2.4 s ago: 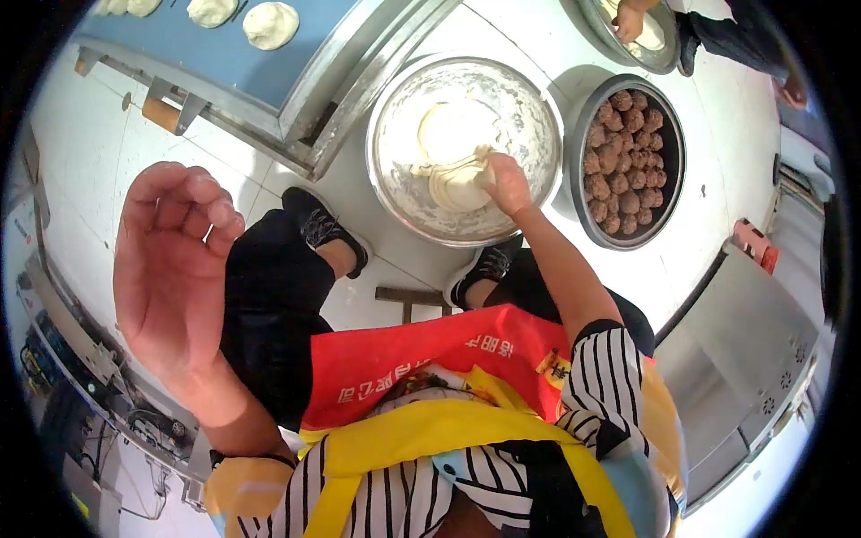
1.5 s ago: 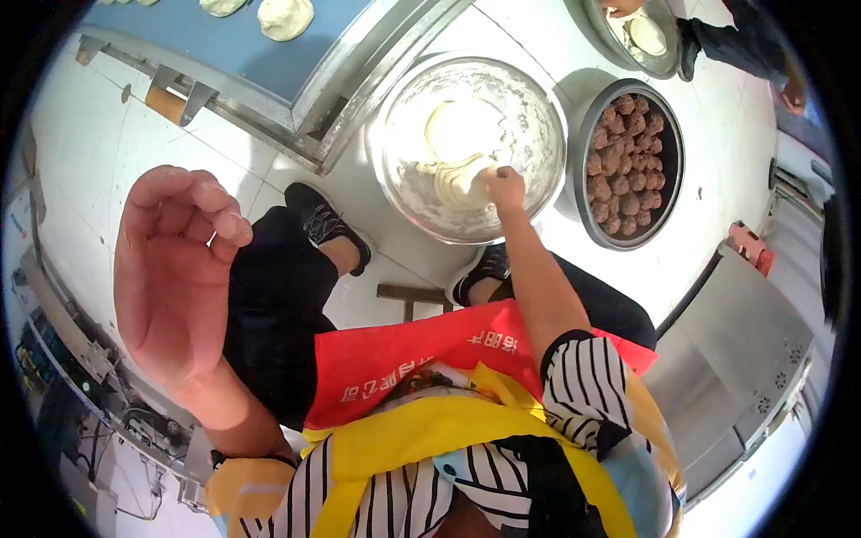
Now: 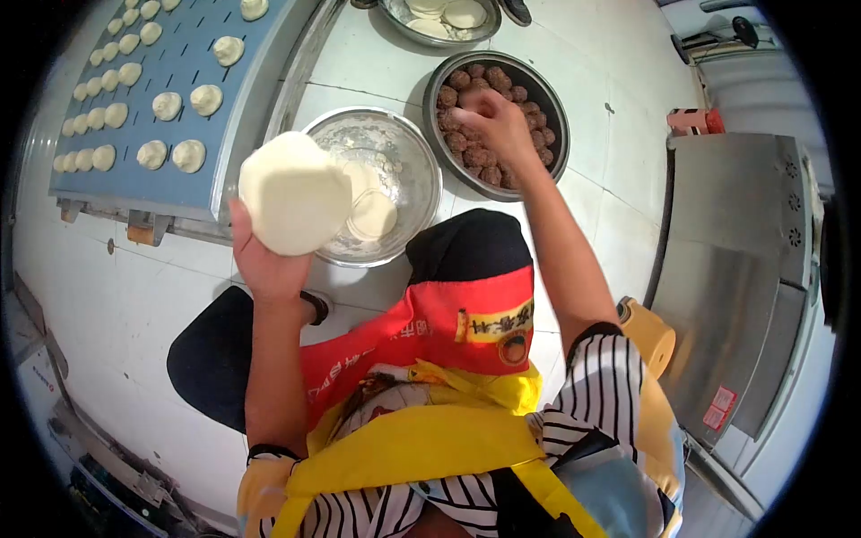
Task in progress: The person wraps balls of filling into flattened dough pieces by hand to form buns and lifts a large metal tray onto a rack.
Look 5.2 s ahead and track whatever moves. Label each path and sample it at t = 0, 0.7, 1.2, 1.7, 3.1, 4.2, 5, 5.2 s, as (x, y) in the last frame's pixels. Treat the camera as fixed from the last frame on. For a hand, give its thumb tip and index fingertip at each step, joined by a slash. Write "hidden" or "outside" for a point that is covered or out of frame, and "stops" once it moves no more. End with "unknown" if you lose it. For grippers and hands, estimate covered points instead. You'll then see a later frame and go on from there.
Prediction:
round dough wrapper / bun: (295, 192) (335, 193) (335, 212) (320, 284) (318, 312) (301, 279) (314, 281) (313, 272)
brown ball of filling: hidden (478, 149) (329, 209) (315, 277) (323, 304) (300, 275) (309, 287) (307, 268)
left hand: (232, 206)/(270, 164) (284, 194)/(324, 171) (279, 206)/(325, 172) (302, 298)/(306, 244) (313, 298)/(315, 261) (283, 269)/(287, 241) (309, 270)/(308, 249) (286, 254)/(289, 231)
right hand: (458, 114)/(468, 103) (475, 158)/(486, 139) (352, 230)/(335, 185) (332, 220)/(331, 220) (315, 287)/(321, 279) (320, 269)/(319, 246) (320, 281)/(319, 276) (322, 260)/(324, 251)

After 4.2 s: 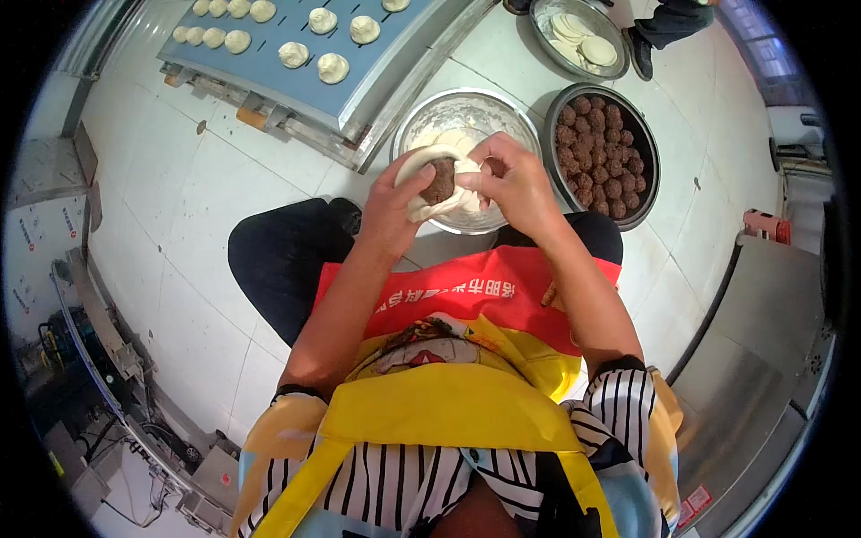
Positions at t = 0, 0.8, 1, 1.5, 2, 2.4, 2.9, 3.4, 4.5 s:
round dough wrapper / bun: (437, 184) (443, 194) (444, 187) (439, 198) (435, 203) (426, 190) (430, 190) (422, 194) (413, 196)
brown ball of filling: (439, 180) (436, 197) (440, 181) (437, 193) (427, 186) (419, 181) (432, 175) hidden hidden
left hand: (427, 168)/(434, 152) (443, 182)/(443, 170) (430, 160)/(432, 149) (436, 183)/(438, 170) (430, 191)/(432, 176) (418, 182)/(419, 165) (405, 166)/(415, 148) (380, 155)/(429, 160) (392, 149)/(432, 166)
right hand: (461, 180)/(468, 162) (453, 192)/(454, 188) (460, 178)/(464, 172) (447, 188)/(453, 183) (436, 200)/(440, 194) (431, 201)/(438, 168) (449, 178)/(455, 174) (431, 200)/(433, 187) (415, 190)/(417, 145)

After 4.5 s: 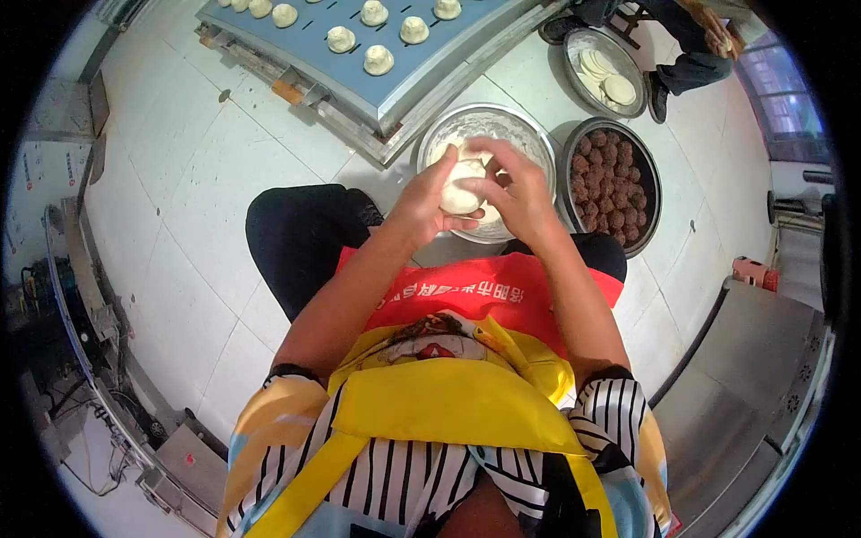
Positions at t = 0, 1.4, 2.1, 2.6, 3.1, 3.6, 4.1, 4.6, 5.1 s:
round dough wrapper / bun: (461, 188) (474, 202) (477, 204) (475, 205) (471, 196) (472, 200) (471, 203) (464, 185) (462, 168)
left hand: (449, 143)/(476, 167) (450, 143)/(482, 155) (463, 155)/(485, 169) (463, 165)/(489, 176) (441, 153)/(476, 160) (461, 176)/(473, 168) (467, 184)/(472, 166) (436, 147)/(456, 150) (461, 168)/(464, 139)
right hand: (469, 181)/(477, 142) (454, 198)/(460, 167) (458, 194)/(452, 171) (458, 199)/(458, 183) (449, 179)/(454, 162) (451, 195)/(447, 169) (451, 200)/(443, 182) (460, 183)/(484, 169) (486, 168)/(500, 162)

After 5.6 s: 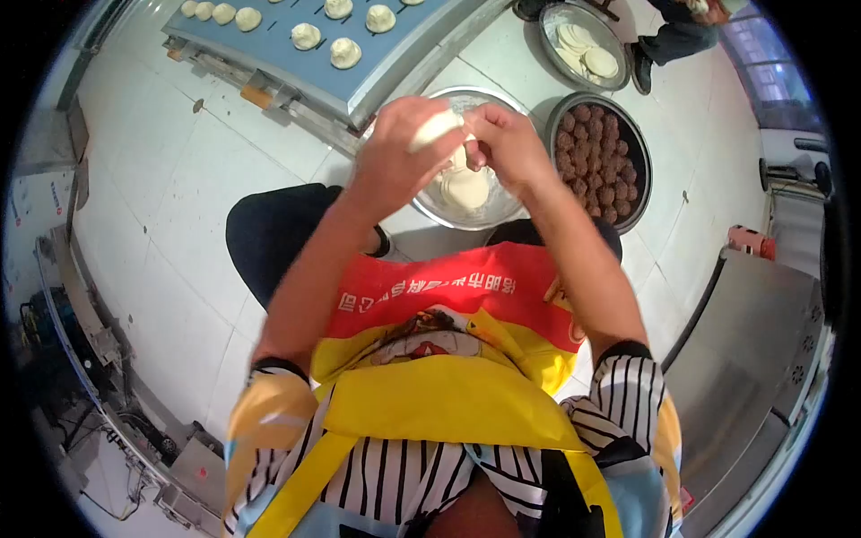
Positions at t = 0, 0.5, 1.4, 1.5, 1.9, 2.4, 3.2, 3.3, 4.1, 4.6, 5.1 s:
round dough wrapper / bun: (436, 133) (455, 151) (487, 156) (480, 150) (462, 159) (452, 160) (433, 175) (436, 169) (415, 125) outside outside
left hand: (442, 160)/(459, 129) (418, 123)/(463, 130) (455, 107)/(501, 142) (432, 97)/(491, 124) (417, 102)/(485, 136) (406, 110)/(473, 127) (394, 114)/(450, 120) (395, 118)/(443, 118) (363, 68)/(430, 79) (264, 63)/(291, 58) (255, 51)/(277, 57)
right hand: (464, 117)/(464, 132) (491, 141)/(491, 114) (464, 179)/(469, 127) (450, 162)/(472, 117) (437, 181)/(448, 114) (425, 186)/(438, 120) (412, 199)/(414, 114) (408, 193)/(416, 115) (422, 164)/(393, 97) outside outside

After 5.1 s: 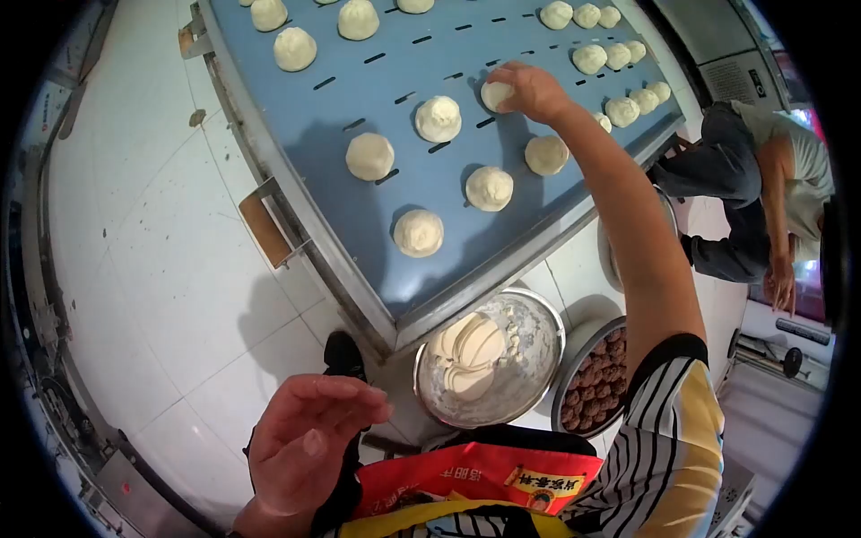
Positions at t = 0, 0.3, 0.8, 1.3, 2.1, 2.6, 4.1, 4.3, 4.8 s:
round dough wrapper: (470, 379) (470, 379) (470, 379) (470, 379) (464, 381) (466, 385) (486, 381) stops
left hand: (310, 428)/(342, 385) (340, 430)/(368, 386) (355, 436)/(382, 395) unknown

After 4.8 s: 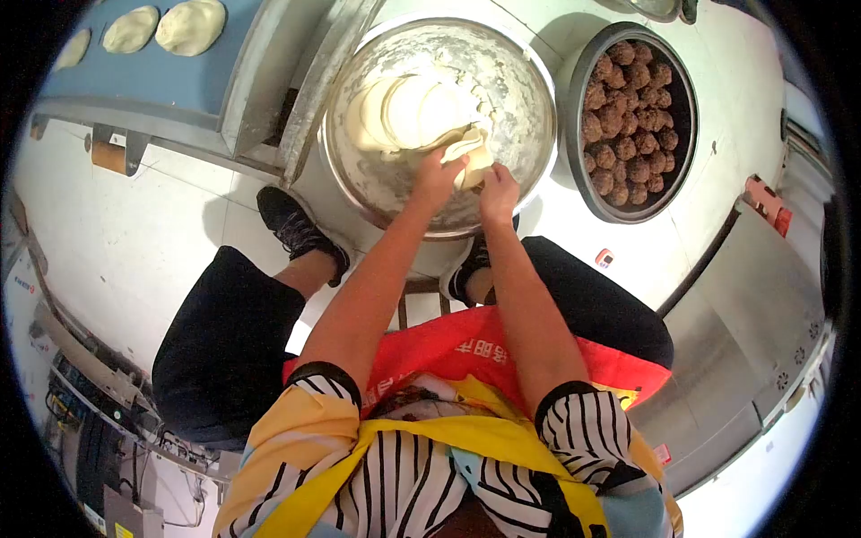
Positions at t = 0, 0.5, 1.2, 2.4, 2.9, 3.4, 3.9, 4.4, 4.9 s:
round dough wrapper: (465, 155) (461, 168) (416, 221) (350, 293) (625, 460) (475, 216) (463, 188) (569, 523) outside
brown ball of filling: hidden hidden hidden hidden hidden hidden (611, 146) (576, 369) (429, 476)
left hand: (465, 157)/(459, 149) (459, 169)/(453, 165) (400, 197)/(411, 184) (279, 231)/(323, 185) (350, 219)/(455, 148) (344, 168)/(434, 136) (370, 146)/(435, 126) (456, 287)/(611, 254) (437, 502)/(448, 446)
right hand: (477, 164)/(486, 159) (489, 159)/(480, 155) (408, 230)/(438, 170) (520, 197)/(529, 169) (532, 326)/(541, 292) (616, 130)/(610, 138) (617, 138)/(605, 142) (566, 398)/(618, 341) (531, 497)/(563, 483)

